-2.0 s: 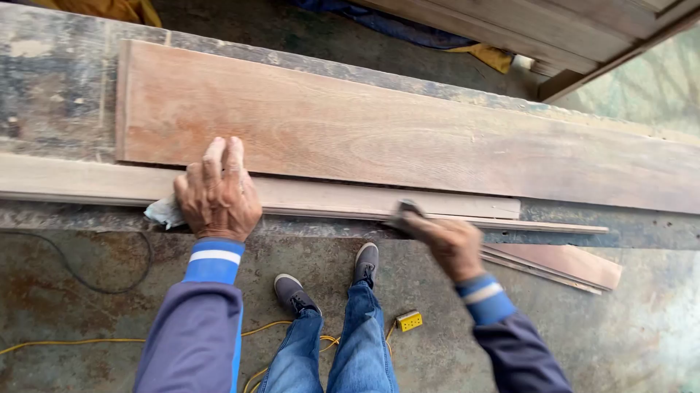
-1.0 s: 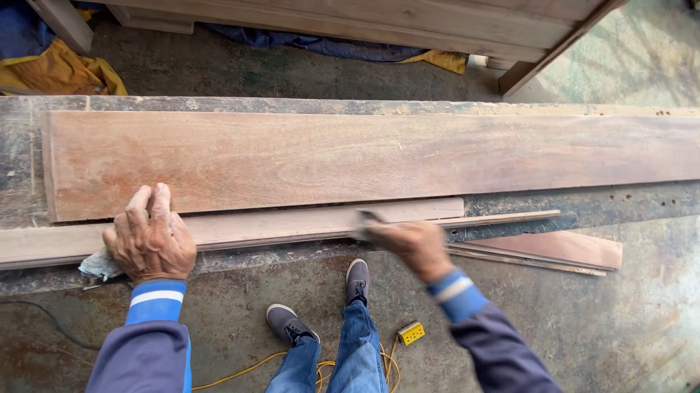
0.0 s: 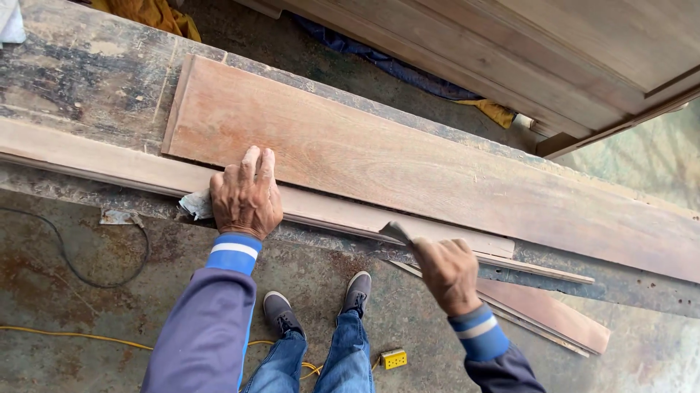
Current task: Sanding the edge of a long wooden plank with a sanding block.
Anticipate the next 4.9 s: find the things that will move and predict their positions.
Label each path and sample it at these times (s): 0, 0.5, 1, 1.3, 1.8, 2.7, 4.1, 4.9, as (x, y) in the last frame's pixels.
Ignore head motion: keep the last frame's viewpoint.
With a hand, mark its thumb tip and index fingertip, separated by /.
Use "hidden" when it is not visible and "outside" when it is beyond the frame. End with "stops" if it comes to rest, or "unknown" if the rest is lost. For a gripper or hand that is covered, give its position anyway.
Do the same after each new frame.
folded dark grey sandpaper: (397, 233) (379, 241) (371, 236) (356, 238) (358, 230) (440, 244) (462, 254) (363, 235)
crumpled pale blue sandpaper scrap: (196, 205) (195, 204) (192, 204) (193, 205) (194, 207) (205, 202) (216, 208) (195, 212)
left hand: (271, 178)/(267, 148) (269, 178)/(264, 146) (268, 179)/(261, 146) (268, 180)/(261, 146) (268, 183)/(259, 145) (277, 175)/(274, 146) (284, 180)/(282, 153) (271, 185)/(264, 151)
right hand: (413, 247)/(421, 240) (390, 243)/(393, 235) (385, 241)/(382, 229) (371, 244)/(363, 226) (362, 234)/(361, 229) (446, 245)/(448, 249) (468, 261)/(466, 245) (380, 242)/(374, 236)

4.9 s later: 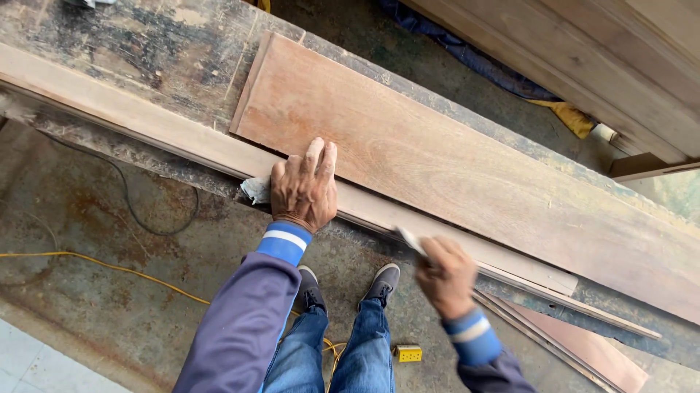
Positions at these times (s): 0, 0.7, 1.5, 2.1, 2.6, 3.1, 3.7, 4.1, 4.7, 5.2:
folded dark grey sandpaper: (410, 240) (469, 267) (437, 249) (434, 239) (441, 244) (471, 255) (386, 229) (429, 258) (437, 264) (458, 270)
crumpled pale blue sandpaper scrap: (256, 190) (264, 191) (266, 192) (277, 196) (273, 194) (269, 189) (257, 192) stops
left hand: (330, 175)/(331, 141) (335, 173)/(337, 143) (336, 173)/(339, 146) (343, 175)/(349, 148) (338, 174)/(344, 145) (335, 173)/(341, 144) (329, 177)/(332, 145) stops
right hand: (426, 250)/(422, 243) (479, 274)/(488, 268) (434, 259)/(444, 245) (429, 248)/(437, 236) (443, 256)/(445, 242) (474, 262)/(474, 252) (398, 244)/(392, 226) (437, 267)/(427, 251) (444, 277)/(430, 264) (420, 259)/(421, 239)

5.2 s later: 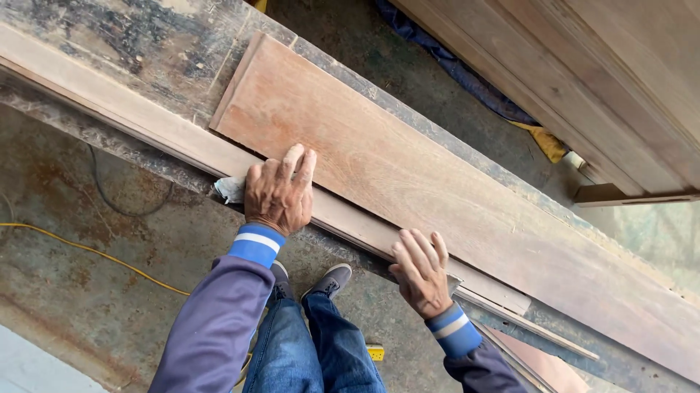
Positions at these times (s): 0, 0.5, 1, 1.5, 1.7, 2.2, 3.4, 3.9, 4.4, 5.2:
folded dark grey sandpaper: (429, 278) (385, 255) (379, 255) (377, 249) (336, 228) (350, 221) (290, 196) (294, 198) (297, 200) hidden
crumpled pale blue sandpaper scrap: (229, 189) (230, 187) (231, 188) (225, 184) (227, 183) (222, 176) (89, 94) stops
left hand: (306, 179)/(311, 148) (310, 175)/(315, 147) (309, 175)/(313, 144) (307, 176)/(309, 142) (309, 177)/(312, 141) (304, 167)/(306, 138) (200, 101)/(208, 64) stops
right hand: (393, 264)/(395, 245) (382, 239)/(394, 246) (375, 234)/(399, 204) (394, 225)/(422, 198) (344, 208)/(368, 181) (366, 200)/(397, 180) (296, 177)/(317, 145) (268, 187)/(289, 146) (301, 173)/(329, 145) (350, 193)/(384, 176)

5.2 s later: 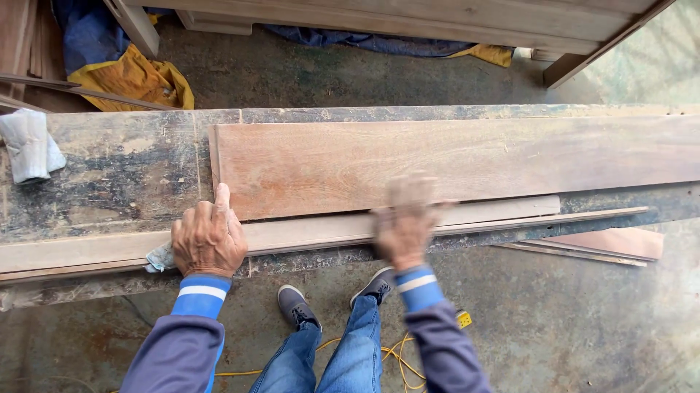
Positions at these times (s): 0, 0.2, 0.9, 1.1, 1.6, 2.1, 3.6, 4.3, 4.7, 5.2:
folded dark grey sandpaper: hidden hidden (372, 236) (371, 237) (418, 224) (412, 225) (373, 228) (435, 228) (290, 250) (356, 239)
crumpled pale blue sandpaper scrap: (160, 258) (161, 256) (163, 257) (161, 261) (159, 261) (157, 262) (169, 259) (163, 266) (156, 273) (155, 271)
left hand: (232, 211)/(222, 182) (230, 211)/(223, 182) (230, 212)/(222, 184) (229, 213)/(222, 185) (231, 212)/(222, 183) (228, 215)/(219, 185) (230, 220)/(225, 189) (228, 223)/(221, 193) (224, 225)/(216, 197) (222, 224)/(214, 196)
right hand: (381, 205)/(399, 177) (337, 232)/(344, 192) (368, 235)/(380, 228) (376, 250)/(377, 232) (422, 235)/(422, 222) (417, 238)/(414, 223) (387, 239)/(377, 227) (434, 240)/(428, 229) (310, 267)/(288, 251) (370, 253)/(351, 242)

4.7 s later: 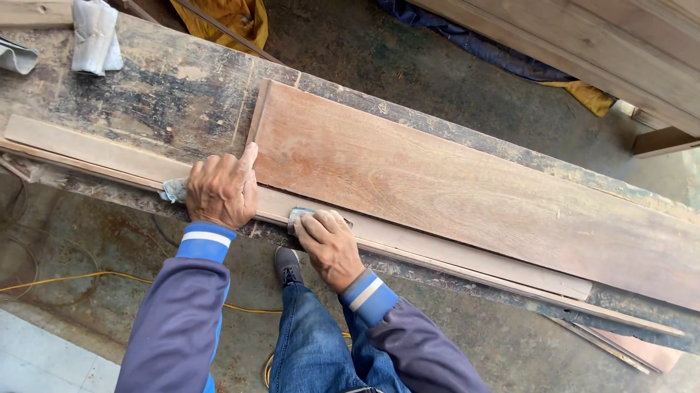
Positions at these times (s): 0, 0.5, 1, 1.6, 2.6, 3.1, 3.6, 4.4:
folded dark grey sandpaper: (302, 219) (368, 234) (495, 263) (482, 269) (494, 263) stops
crumpled pale blue sandpaper scrap: (174, 190) (173, 187) (177, 187) (177, 184) (166, 163) (167, 160) (168, 159) (175, 157)
left hand: (251, 170)/(254, 141) (250, 168)/(253, 140) (251, 167)/(255, 143) (248, 165)/(251, 145) (247, 144)/(249, 120) (250, 144)/(249, 118) (246, 142)/(249, 116) (251, 141)/(254, 115)
right hand: (314, 243)/(300, 220) (375, 253)/(361, 236) (481, 271)/(477, 259) (478, 282)/(495, 263) (431, 250)/(438, 250) (432, 253)/(432, 253) (434, 252)/(432, 253) (439, 253)/(435, 255)

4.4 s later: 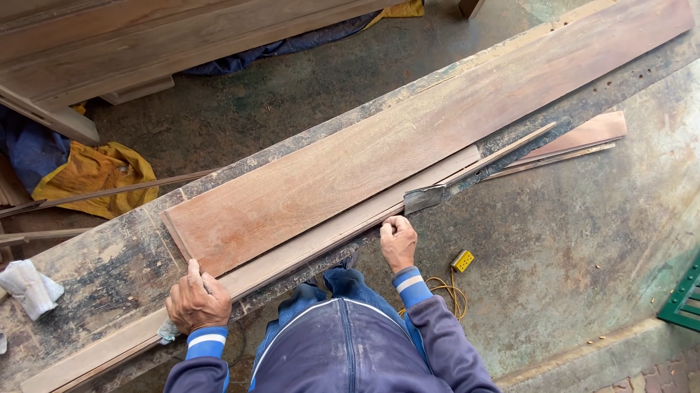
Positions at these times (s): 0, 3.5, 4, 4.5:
folded dark grey sandpaper: (423, 199) (551, 123) (548, 131) (483, 181)
right hand: (387, 223)/(386, 226) (522, 126)/(549, 125) (512, 133)/(543, 128) (440, 186)/(472, 175)

